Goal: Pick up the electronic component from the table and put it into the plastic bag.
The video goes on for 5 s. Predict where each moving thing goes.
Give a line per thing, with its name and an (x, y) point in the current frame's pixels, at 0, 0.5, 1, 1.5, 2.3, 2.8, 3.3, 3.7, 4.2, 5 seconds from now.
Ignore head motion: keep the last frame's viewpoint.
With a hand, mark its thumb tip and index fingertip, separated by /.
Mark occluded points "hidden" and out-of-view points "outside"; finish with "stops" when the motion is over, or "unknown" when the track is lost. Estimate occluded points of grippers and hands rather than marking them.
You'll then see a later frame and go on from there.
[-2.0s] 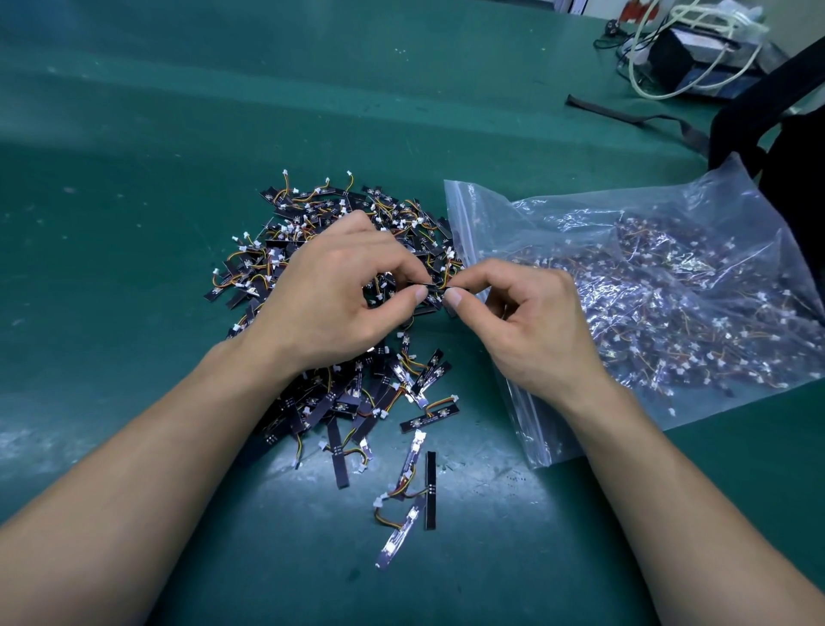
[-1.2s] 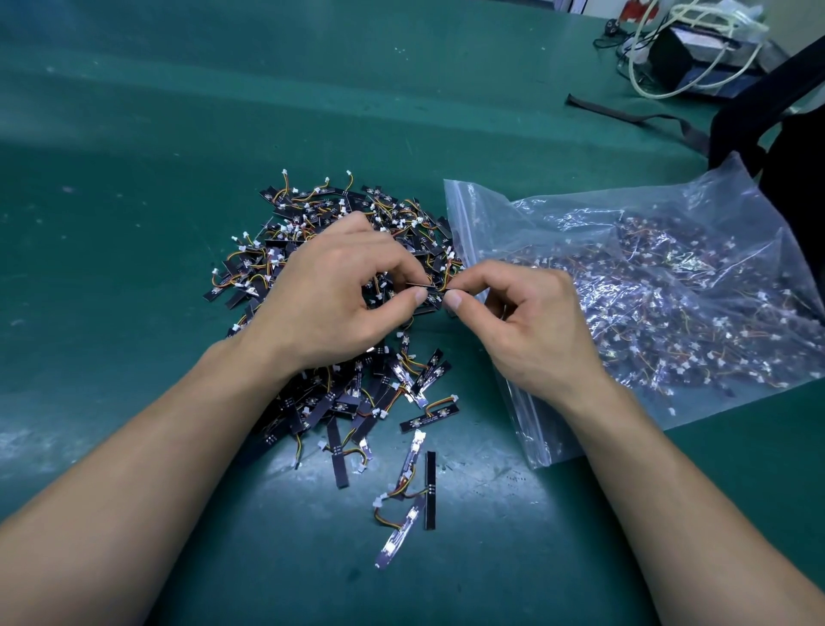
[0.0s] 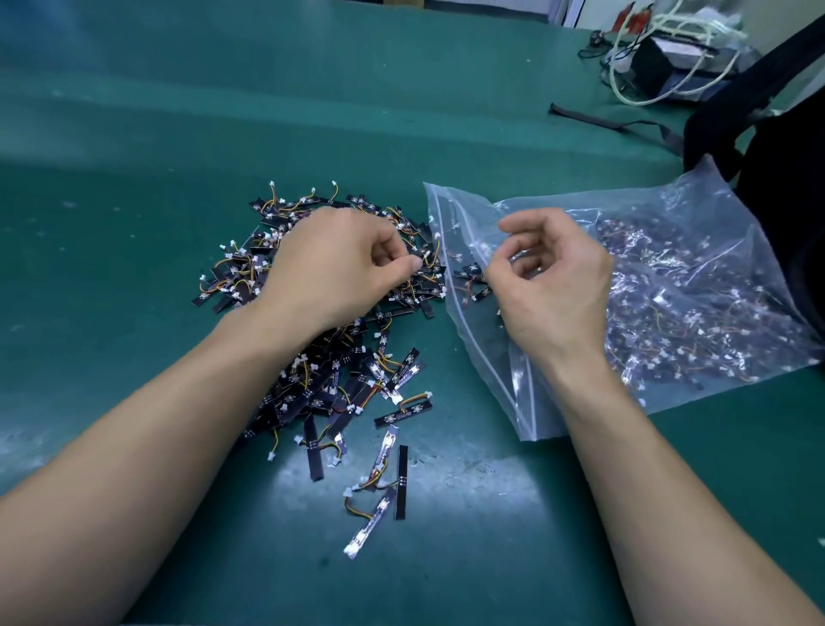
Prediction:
clear plastic zip bag: (625, 299) (628, 297) (602, 303) stops
black circuit strip with wires: (420, 261) (439, 255) hidden hidden hidden hidden hidden hidden hidden hidden
black circuit strip with wires: (404, 365) (404, 365) (404, 365) (401, 367) (404, 303) (403, 301) (403, 300) (405, 303) (406, 304) (405, 297)
left hand: (420, 253)/(399, 267) (438, 248)/(444, 241) (369, 269)/(365, 273) (383, 282)/(377, 290) (390, 298)/(391, 294) (396, 299)/(389, 302) (393, 297)/(388, 300) (397, 304)/(393, 298) (399, 306)/(395, 297) (394, 294)/(387, 295)
right hand: (505, 250)/(501, 226) (490, 262)/(488, 231) (450, 307)/(442, 285) (408, 360)/(401, 344) (419, 306)/(427, 309) (418, 305)/(421, 306) (415, 306)/(418, 303) (416, 306)/(419, 308) (418, 306)/(420, 311) (416, 301)/(418, 290)

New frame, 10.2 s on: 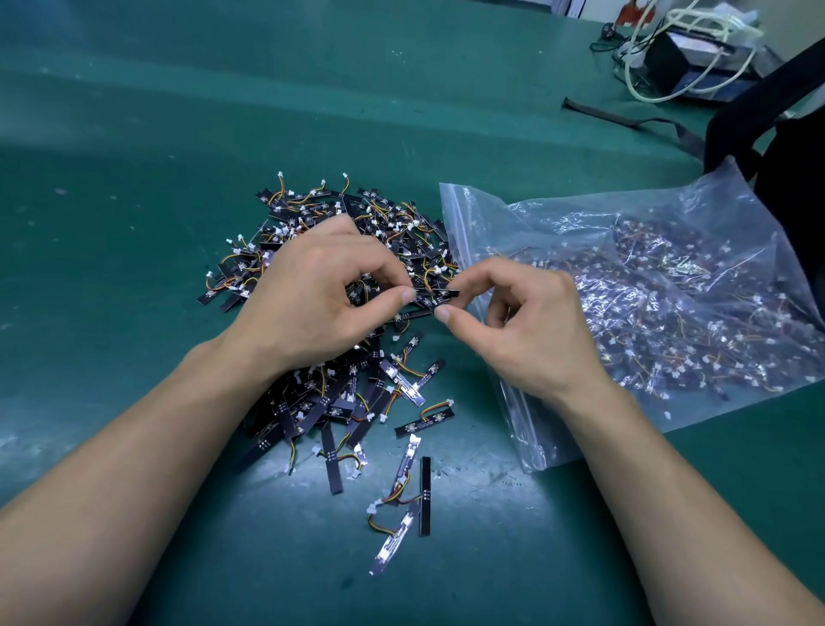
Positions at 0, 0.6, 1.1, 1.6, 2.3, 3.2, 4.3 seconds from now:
clear plastic zip bag: (634, 310) (663, 307) (685, 309) (658, 310) (637, 310) stops
black circuit strip with wires: (427, 296) (396, 251) hidden hidden hidden hidden hidden
black circuit strip with wires: hidden hidden hidden hidden (392, 284) (435, 289) (433, 299)
left hand: (410, 290)/(401, 293) (395, 246)/(385, 256) (501, 238)/(488, 261) (398, 240)/(390, 245) (397, 275)/(391, 270) (420, 279)/(417, 269) (421, 291)/(412, 293)
right hand: (440, 305)/(450, 295) (522, 272)/(513, 259) (561, 249)/(551, 225) (504, 283)/(494, 274) (470, 298)/(481, 299) (441, 304)/(440, 277) (442, 302)/(439, 305)

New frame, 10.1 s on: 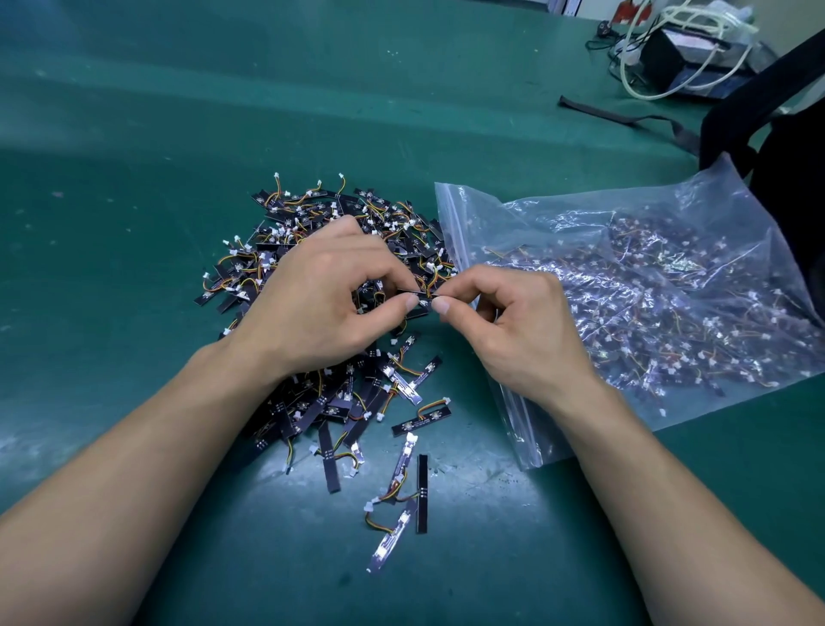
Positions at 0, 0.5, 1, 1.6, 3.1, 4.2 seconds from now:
black circuit strip with wires: (424, 299) (425, 300) (425, 300) (404, 283) hidden hidden
left hand: (414, 296)/(408, 296) (413, 297)/(407, 296) (413, 293)/(407, 295) (403, 280)/(390, 287) (377, 257)/(379, 259) (400, 329)/(405, 322)
right hand: (438, 298)/(437, 303) (436, 299)/(436, 305) (435, 302)/(435, 304) (466, 302)/(480, 277) (476, 299)/(475, 293) (460, 288)/(461, 294)

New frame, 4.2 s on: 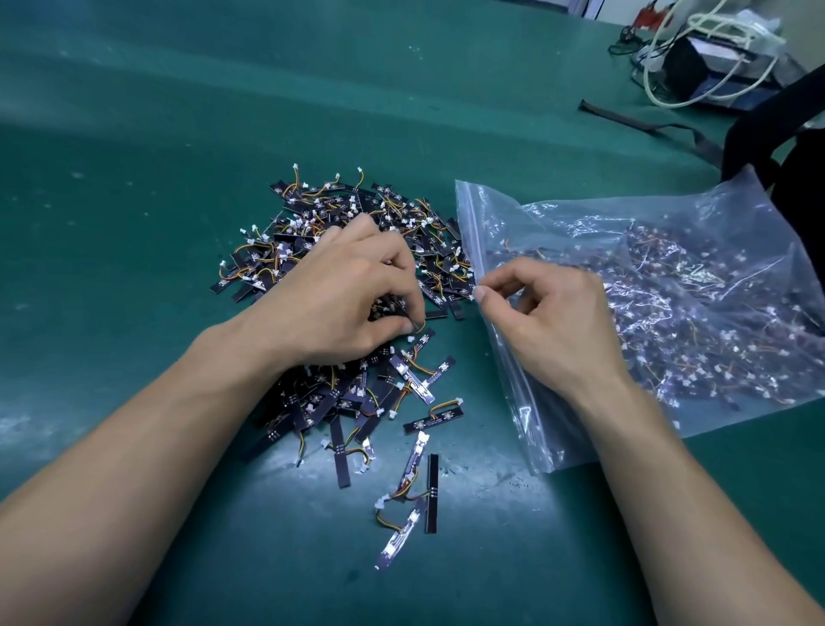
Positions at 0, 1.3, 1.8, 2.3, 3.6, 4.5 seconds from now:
black circuit strip with wires: (414, 328) (443, 305) (456, 286) (457, 268) (451, 285) (452, 285)
left hand: (416, 327)/(421, 321) (440, 305)/(437, 278) (438, 283)/(433, 270) (439, 262)/(422, 246) (445, 292)/(445, 277) (438, 280)/(446, 282)
right hand: (478, 289)/(478, 295) (451, 297)/(448, 308) (474, 271)/(469, 303) (474, 266)/(471, 288) (465, 283)/(457, 299) (465, 284)/(457, 292)

